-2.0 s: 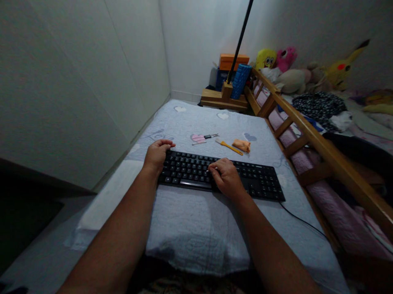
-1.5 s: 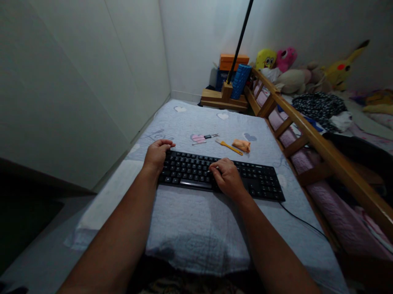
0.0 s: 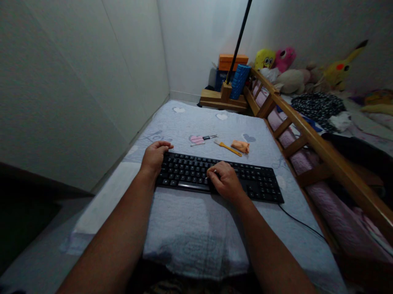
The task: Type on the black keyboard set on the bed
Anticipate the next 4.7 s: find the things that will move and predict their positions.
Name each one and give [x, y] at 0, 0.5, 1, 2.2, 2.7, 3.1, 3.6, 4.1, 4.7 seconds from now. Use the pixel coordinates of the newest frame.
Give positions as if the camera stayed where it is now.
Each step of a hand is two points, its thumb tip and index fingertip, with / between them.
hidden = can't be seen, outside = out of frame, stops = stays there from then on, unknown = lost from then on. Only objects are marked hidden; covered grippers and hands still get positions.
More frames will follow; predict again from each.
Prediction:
small cotton swab: [211, 173] [209, 174] [206, 173] [207, 171] [205, 170] [204, 171] [203, 170] [203, 171] [200, 174]
right hand: [210, 173]/[208, 177] [208, 174]/[204, 177] [206, 174]/[202, 176] [205, 171]/[202, 172] [205, 171]/[200, 172] [203, 171]/[199, 172] [201, 171]/[197, 172] [201, 171]/[197, 173] [199, 175]/[195, 178]

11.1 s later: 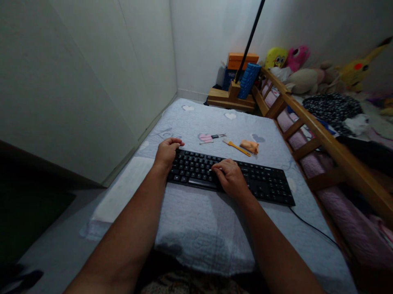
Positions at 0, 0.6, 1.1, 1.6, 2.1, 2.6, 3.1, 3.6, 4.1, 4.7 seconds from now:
small cotton swab: [217, 169] [217, 171] [213, 172] [210, 172] [211, 164] stops
right hand: [215, 169]/[211, 171] [215, 172]/[212, 176] [211, 172]/[208, 175] [207, 172]/[205, 175] [208, 166]/[206, 168] [206, 167]/[202, 168] [207, 166]/[204, 168] [209, 166]/[206, 168] [209, 170]/[206, 174] [208, 166]/[205, 169]

